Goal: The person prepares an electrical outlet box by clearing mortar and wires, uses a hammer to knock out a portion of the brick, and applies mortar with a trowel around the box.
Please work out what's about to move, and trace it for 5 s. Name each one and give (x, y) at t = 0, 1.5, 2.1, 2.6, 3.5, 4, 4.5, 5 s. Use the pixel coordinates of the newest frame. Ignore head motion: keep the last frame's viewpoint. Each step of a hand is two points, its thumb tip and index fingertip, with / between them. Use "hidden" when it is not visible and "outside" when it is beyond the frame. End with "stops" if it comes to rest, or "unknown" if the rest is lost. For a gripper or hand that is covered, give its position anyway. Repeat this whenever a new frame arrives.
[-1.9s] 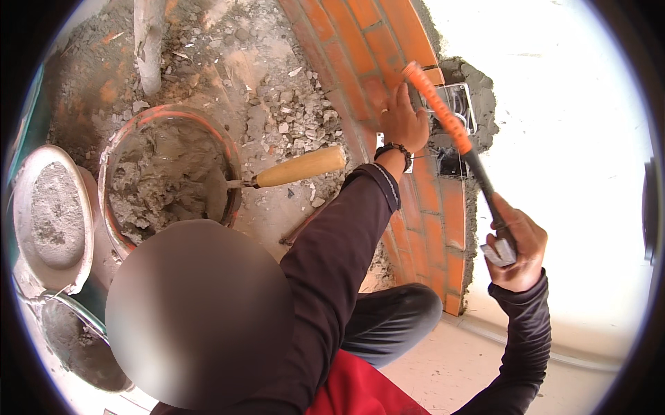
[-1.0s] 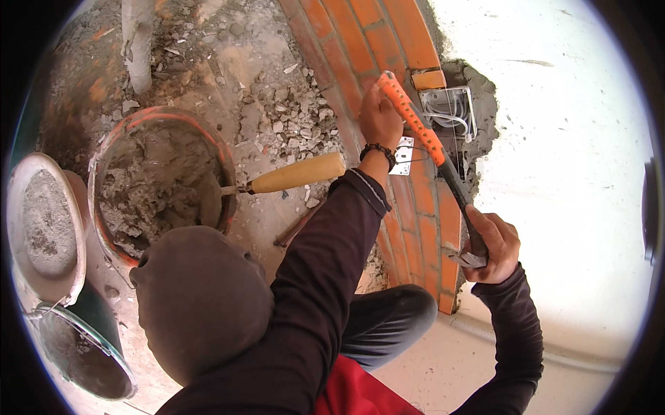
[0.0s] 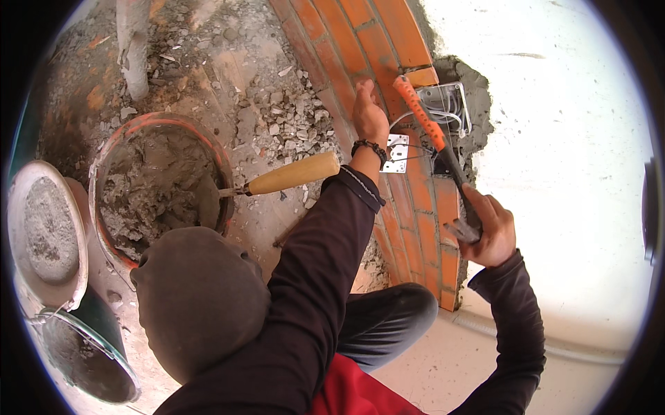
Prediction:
claw hammer with orange and black handle: (444, 151) (460, 155) (468, 156) (503, 141) (504, 140) (490, 144) stops
left hand: (358, 88)/(371, 80) (385, 72)/(389, 71) (408, 78)/(403, 78) (422, 76)/(421, 85) (421, 80)/(418, 85) (419, 83)/(418, 85) stops
right hand: (459, 227)/(466, 188) (474, 234)/(482, 194) (485, 233)/(495, 199) (518, 224)/(520, 186) (521, 221)/(520, 183) (517, 222)/(514, 185) stops

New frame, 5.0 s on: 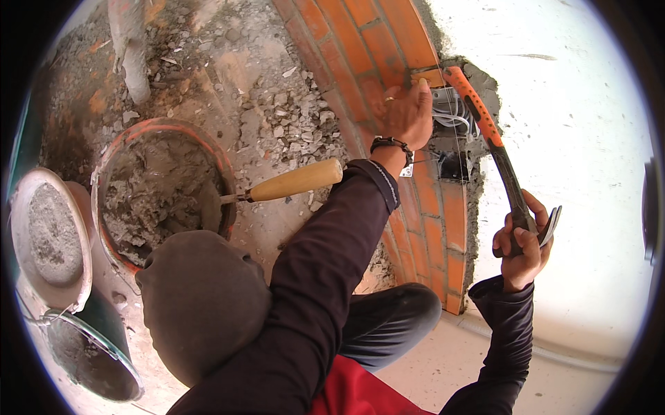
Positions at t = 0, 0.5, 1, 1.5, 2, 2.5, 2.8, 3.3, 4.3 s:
claw hammer with orange and black handle: (497, 149) (507, 160) (442, 168) (437, 163) (448, 161) (436, 164) (444, 161) (451, 161) (461, 195)
left hand: (425, 87)/(425, 88) (414, 88)/(414, 79) (370, 91)/(372, 83) (352, 94)/(358, 85) (353, 93)/(361, 82) (347, 92)/(358, 81) (349, 90)/(361, 80) (358, 90)/(371, 80) (381, 86)/(396, 81)
right hand: (522, 232)/(522, 193) (511, 248)/(520, 209) (454, 248)/(462, 214) (445, 242)/(458, 208) (449, 238)/(463, 204) (443, 244)/(458, 211) (452, 242)/(464, 204) (456, 241)/(469, 205) (466, 283)/(479, 244)

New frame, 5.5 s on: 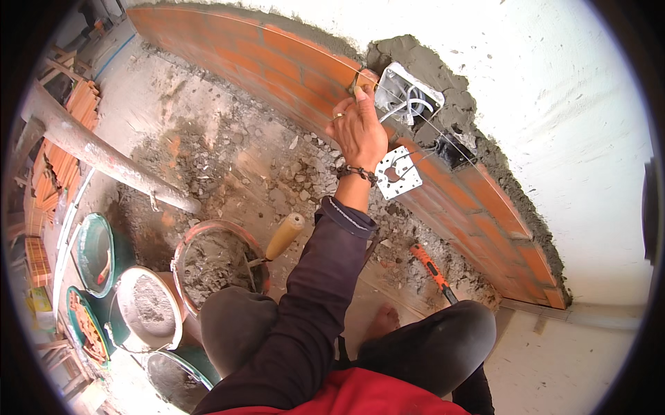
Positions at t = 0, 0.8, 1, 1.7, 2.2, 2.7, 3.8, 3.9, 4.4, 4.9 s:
claw hammer with orange and black handle: (444, 287) (420, 276) (427, 287) stops
trowel with wooden handle: (264, 259) (264, 259) (264, 259) (278, 245) (389, 228) (441, 256) (283, 125) (287, 119) (294, 106) (291, 90)
left hand: (362, 94)/(371, 91) (348, 7)/(333, 13) (315, 3)/(282, 19) (167, 45)/(164, 50) (282, 53)/(283, 47) (342, 115)/(345, 106) outside outside outside outside
right hand: (454, 318)/(449, 311) (436, 320)/(440, 320) (441, 257)/(446, 253) (298, 246)/(302, 229) (396, 234)/(396, 240) (448, 273)/(447, 277) (269, 107)/(268, 115) (271, 101)/(271, 107) (282, 87)/(288, 99) (281, 69)/(278, 78)

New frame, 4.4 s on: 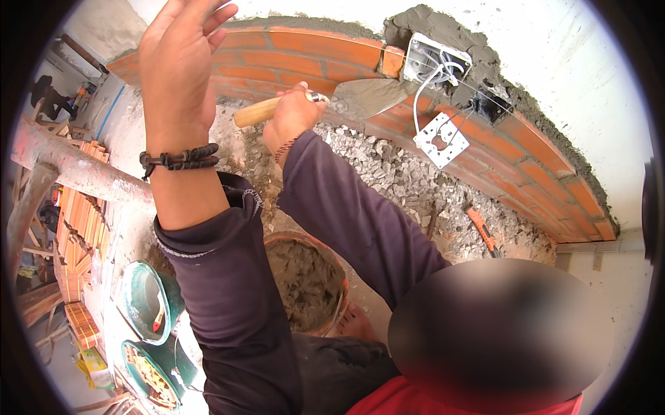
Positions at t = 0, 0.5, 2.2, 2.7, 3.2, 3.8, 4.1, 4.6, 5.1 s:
trowel with wooden handle: (322, 100) (318, 83) (430, 131) (406, 206) (392, 230) (367, 193) (350, 163) (353, 149) (344, 155)
right hand: (306, 83)/(312, 96) (302, 65)/(298, 76) (422, 140)/(430, 153) (424, 232)/(423, 219) (413, 234)/(398, 229) (387, 188)/(373, 184) (363, 158)/(349, 157) (363, 141)/(354, 142) (358, 150)/(349, 151)

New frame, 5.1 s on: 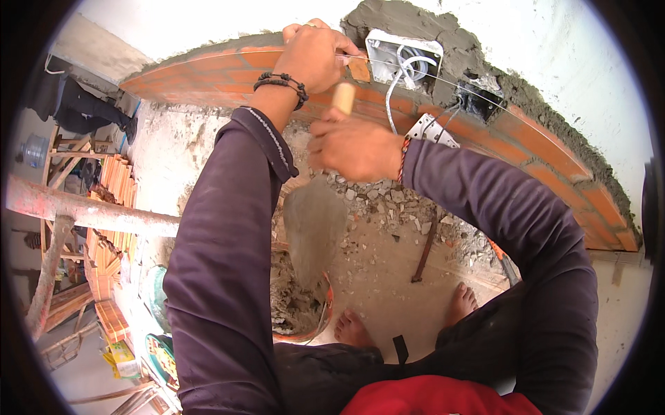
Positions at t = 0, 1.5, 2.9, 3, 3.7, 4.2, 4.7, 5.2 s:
trowel with wooden handle: (322, 171) (330, 153) (328, 151) (326, 150) (383, 207) (367, 154) (389, 166) (391, 162)
left hand: (347, 55)/(356, 56) (341, 58)/(353, 54) (328, 60)/(353, 56) (326, 60)/(353, 56) (317, 59)/(346, 46) (264, 259)/(280, 225) (283, 350)/(276, 328) (290, 355)/(279, 328)
right hand: (336, 164)/(328, 165) (348, 150)/(339, 152) (350, 139)/(340, 142) (349, 139)/(339, 143) (391, 220)/(387, 211) (354, 169)/(363, 169) (376, 174)/(380, 180) (383, 173)/(385, 184)

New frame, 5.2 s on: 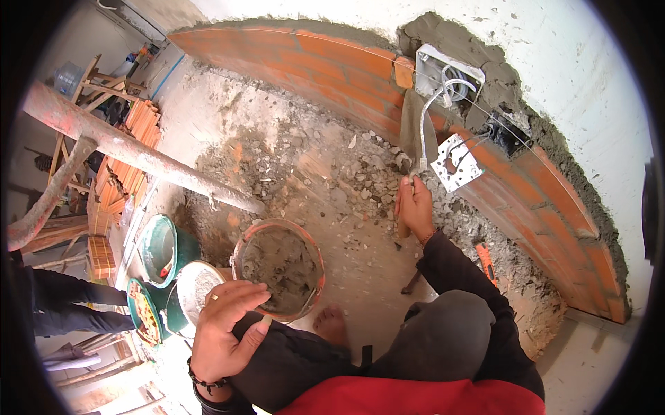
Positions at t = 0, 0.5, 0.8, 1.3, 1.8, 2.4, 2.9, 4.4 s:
trowel with wooden handle: (412, 172) (409, 178) (409, 184) (415, 158) (410, 163) (348, 208) (323, 201) (355, 240)
left hand: (268, 325)/(266, 296) (273, 335)/(271, 305) (280, 346)/(278, 324) (276, 357)/(273, 337) (279, 369)/(276, 349) (242, 392)/(243, 387) outside/(233, 404) (415, 409)/(395, 391)
right hand: (402, 180)/(401, 192) (403, 182)/(401, 194) (406, 189)/(405, 202) (409, 161)/(407, 173) (406, 174)/(409, 187) (361, 207)/(355, 194) (323, 186)/(324, 182) (359, 250)/(358, 238)

